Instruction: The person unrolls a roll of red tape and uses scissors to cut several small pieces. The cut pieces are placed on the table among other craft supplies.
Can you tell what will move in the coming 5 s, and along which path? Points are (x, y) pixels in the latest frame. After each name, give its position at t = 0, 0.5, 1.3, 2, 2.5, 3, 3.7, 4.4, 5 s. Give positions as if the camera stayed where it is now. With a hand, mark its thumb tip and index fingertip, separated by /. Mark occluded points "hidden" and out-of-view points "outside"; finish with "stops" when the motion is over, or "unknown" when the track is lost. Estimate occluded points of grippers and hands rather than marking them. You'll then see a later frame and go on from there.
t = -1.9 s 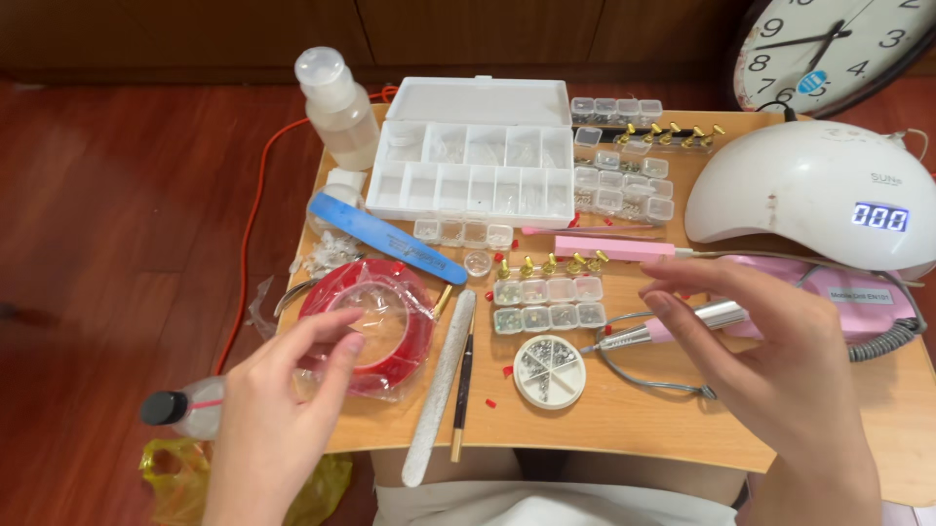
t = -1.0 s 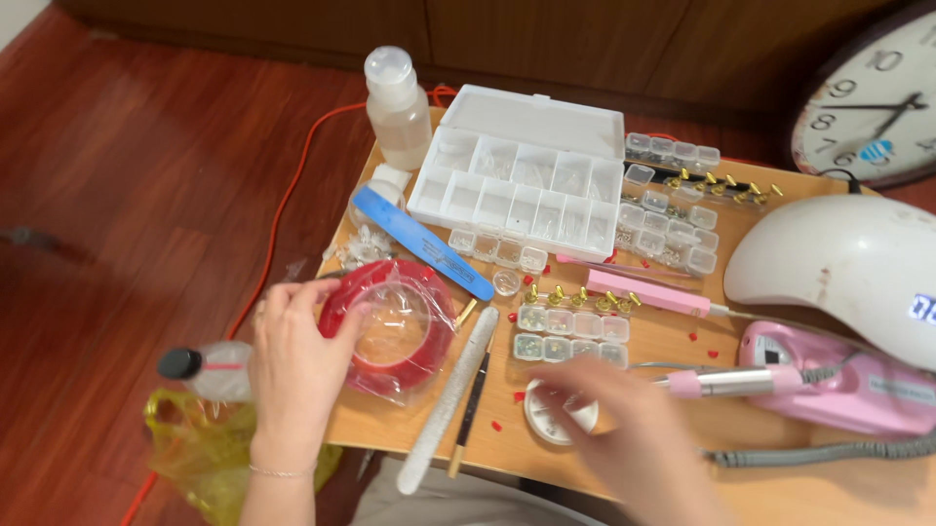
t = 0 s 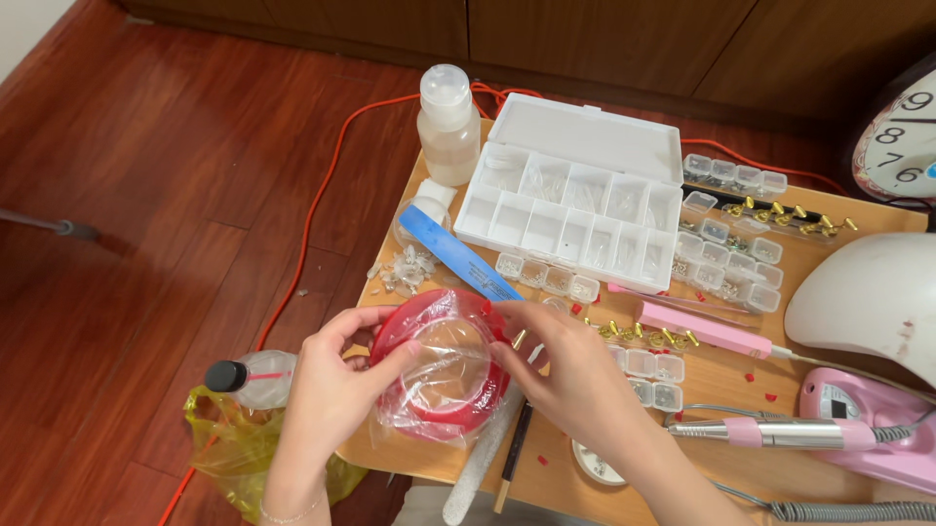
red tape roll in clear wrap: (442, 364) (443, 348) (426, 341) (406, 343) (401, 330) (410, 376) (372, 325) (270, 299) (270, 289)
gold metal tube: (518, 339) hidden hidden (500, 313) (460, 289) (477, 305) (515, 260) (441, 342) (454, 361)
left hand: (420, 348)/(405, 316) (434, 342)/(421, 315) (434, 360)/(416, 335) (360, 362)/(349, 331) (361, 330)/(375, 300) (397, 360)/(408, 336) (355, 287)/(361, 305) (252, 248)/(262, 271) (292, 225)/(302, 236)
right hand: (494, 349)/(490, 315) (496, 311)/(487, 301) (490, 313)/(490, 269) (504, 351)/(497, 302) (493, 376)/(474, 324) (479, 374)/(487, 349) (505, 261)/(489, 261) (457, 331)/(458, 324) (471, 305)/(456, 292)

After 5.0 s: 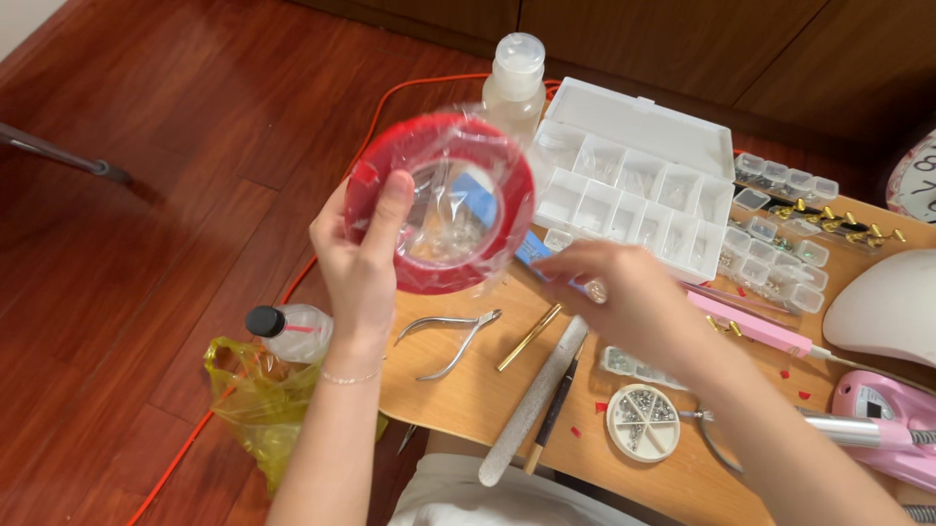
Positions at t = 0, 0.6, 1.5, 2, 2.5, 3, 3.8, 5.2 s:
red tape roll in clear wrap: (440, 203) (445, 159) (568, 253) (543, 254) (503, 294) (509, 283) (506, 290) (546, 279)
left hand: (411, 168)/(412, 184) (376, 142)/(384, 158) (557, 288)/(541, 232) (485, 168)/(541, 155) (547, 253)/(542, 239) (507, 264)/(503, 260) (495, 304)/(494, 295) (284, 432)/(294, 408)
right hand: (551, 294)/(534, 278) (504, 325)/(505, 250) (621, 225)/(630, 199) (640, 291)/(572, 240) (496, 351)/(511, 321) (496, 366)/(505, 323) (484, 393)/(497, 345) (383, 426)/(381, 406)

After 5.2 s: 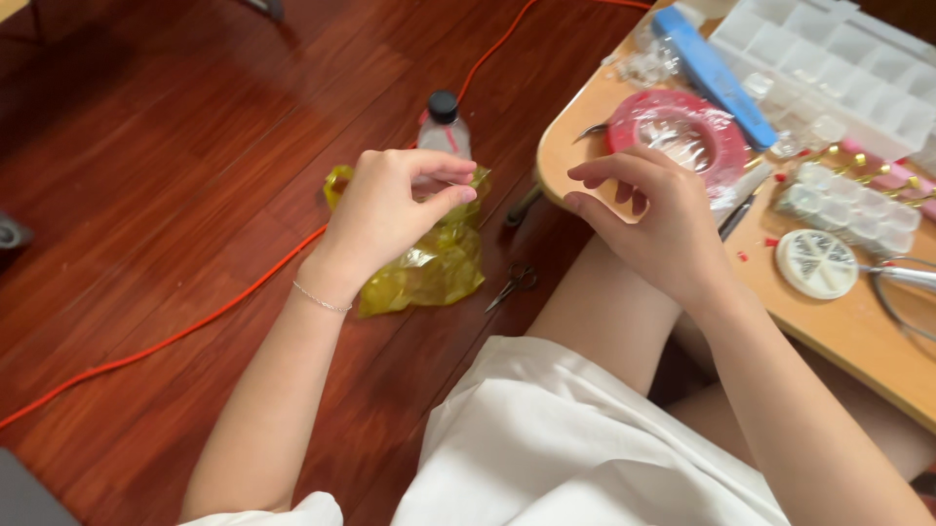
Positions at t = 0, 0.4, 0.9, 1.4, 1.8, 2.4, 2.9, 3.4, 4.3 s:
red tape roll in clear wrap: (677, 140) (677, 140) (677, 140) (677, 140) (677, 140) (677, 140) (677, 140) (677, 140) (786, 84)
small ornate scissors: (512, 286) (512, 286) (512, 286) (514, 282) (508, 277) (556, 239) (926, 47) outside outside
left hand: (464, 193)/(475, 171) (456, 226)/(466, 201) (480, 285)/(477, 268) (480, 301)/(481, 297) (481, 300)/(476, 302) (524, 246)/(524, 237) (725, 81)/(719, 75) outside outside/(751, 1)
right hand: (575, 201)/(577, 177) (554, 215)/(549, 192) (524, 243)/(521, 235) (523, 263)/(534, 254) (510, 265)/(528, 260) (572, 244)/(564, 218) (808, 138)/(820, 37) outside outside

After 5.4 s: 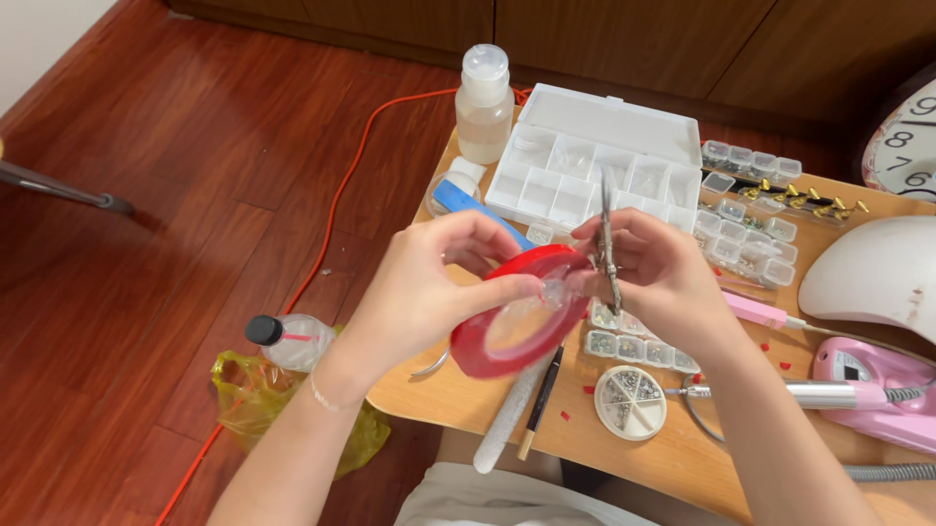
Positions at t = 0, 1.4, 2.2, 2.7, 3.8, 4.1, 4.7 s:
red tape roll in clear wrap: (522, 311) (518, 300) (510, 291) (508, 294) (518, 302) (518, 301) (535, 299)
small ornate scissors: (607, 248) (590, 230) (572, 238) (580, 242) (559, 279) (556, 279) (597, 281)
left hand: (536, 289)/(519, 257) (454, 339)/(471, 331) (491, 266)/(482, 259) (517, 249)/(501, 245) (530, 217)/(525, 210) (525, 199)/(515, 197) (529, 202)/(523, 205)
right hand: (567, 289)/(576, 238) (554, 263)/(573, 241) (537, 259)/(553, 245) (544, 266)/(563, 247) (497, 322)/(530, 284) (494, 325)/(527, 283) (584, 340)/(576, 265)

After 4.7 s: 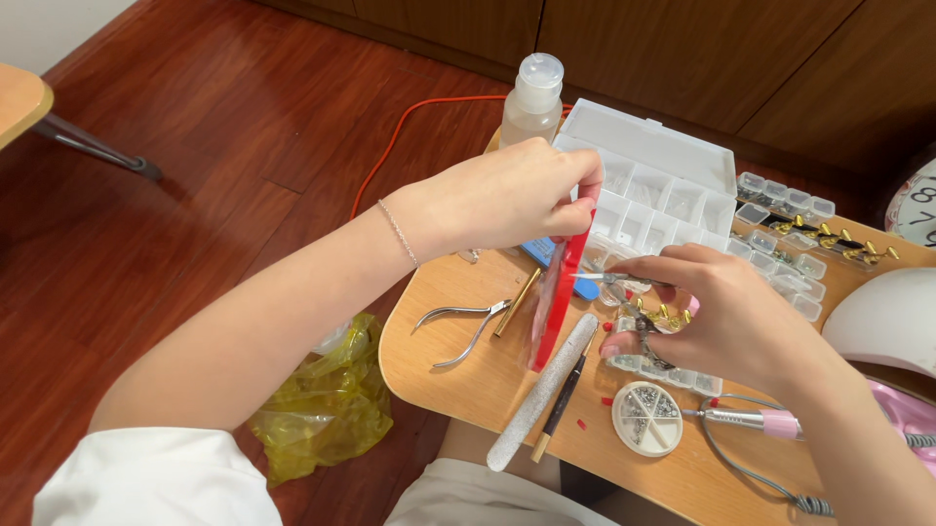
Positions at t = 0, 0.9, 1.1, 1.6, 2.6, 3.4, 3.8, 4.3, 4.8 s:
red tape roll in clear wrap: (554, 307) (545, 306) (550, 305) (566, 285) (574, 311) (593, 327) (594, 326) (591, 326) (583, 326)
small ornate scissors: (629, 292) (630, 283) (628, 281) (644, 292) (673, 287) (680, 300) (685, 301) (683, 299) (678, 297)
left hand: (576, 206)/(570, 209) (601, 188)/(597, 195) (605, 189)/(596, 199) (600, 175)/(592, 191) (620, 200)/(611, 212) (642, 207)/(639, 213) (654, 207)/(647, 213) stops
right hand: (610, 349)/(609, 275) (608, 334)/(611, 263) (609, 328)/(609, 260) (624, 349)/(645, 298) (657, 337)/(725, 328) (674, 332)/(680, 290) (672, 325)/(744, 325) (669, 321)/(728, 323) (666, 316)/(686, 300)

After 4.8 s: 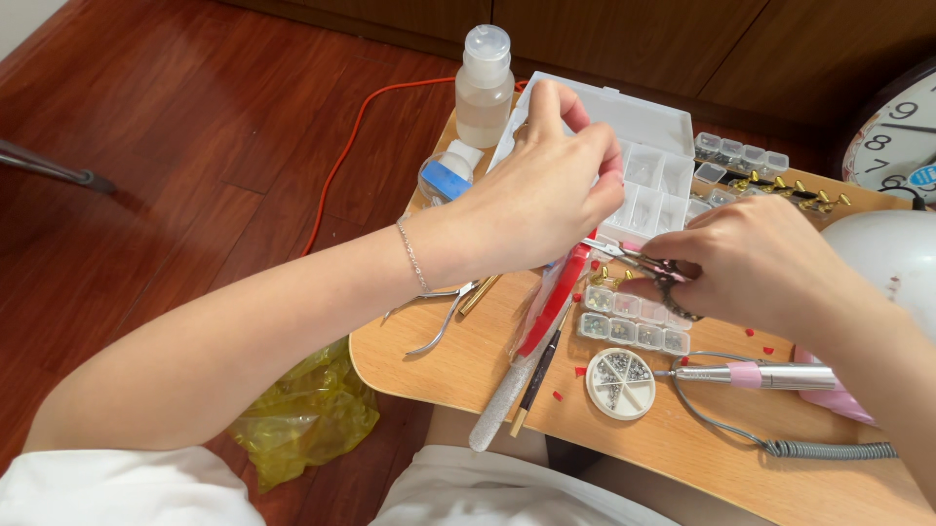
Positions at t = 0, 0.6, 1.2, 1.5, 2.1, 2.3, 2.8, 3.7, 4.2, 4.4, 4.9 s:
red tape roll in clear wrap: (553, 301) (531, 280) (485, 294) (490, 293) (487, 292) (475, 283) (478, 282) (488, 285) (483, 278) (485, 278) (472, 282)
small ornate scissors: (642, 263) (586, 251) (477, 254) (479, 256) (478, 257) (472, 252) (489, 277) (495, 292) (507, 279) (516, 279) (527, 280)
short strip of red tape: hidden (490, 184) (444, 251) (443, 260) (438, 258) (408, 262) (415, 273) (423, 263) (418, 264) (415, 258) (409, 246)
left hand: (606, 177)/(600, 187) (448, 192)/(462, 188) (426, 259)/(431, 255) (425, 266)/(432, 265) (419, 267)/(428, 263) (395, 275)/(408, 259) (405, 286)/(418, 278) (412, 275)/(430, 270) (408, 276)/(423, 262) (406, 268)/(417, 263) (399, 262)/(408, 257)
right hand: (632, 283)/(650, 265) (573, 278)/(623, 269) (494, 287)/(514, 277) (495, 281)/(505, 279) (495, 284)/(498, 278) (503, 280)/(522, 268) (506, 317)/(509, 267) (505, 336)/(506, 270) (499, 311)/(486, 301) (522, 306)/(501, 258) (535, 318)/(518, 253)

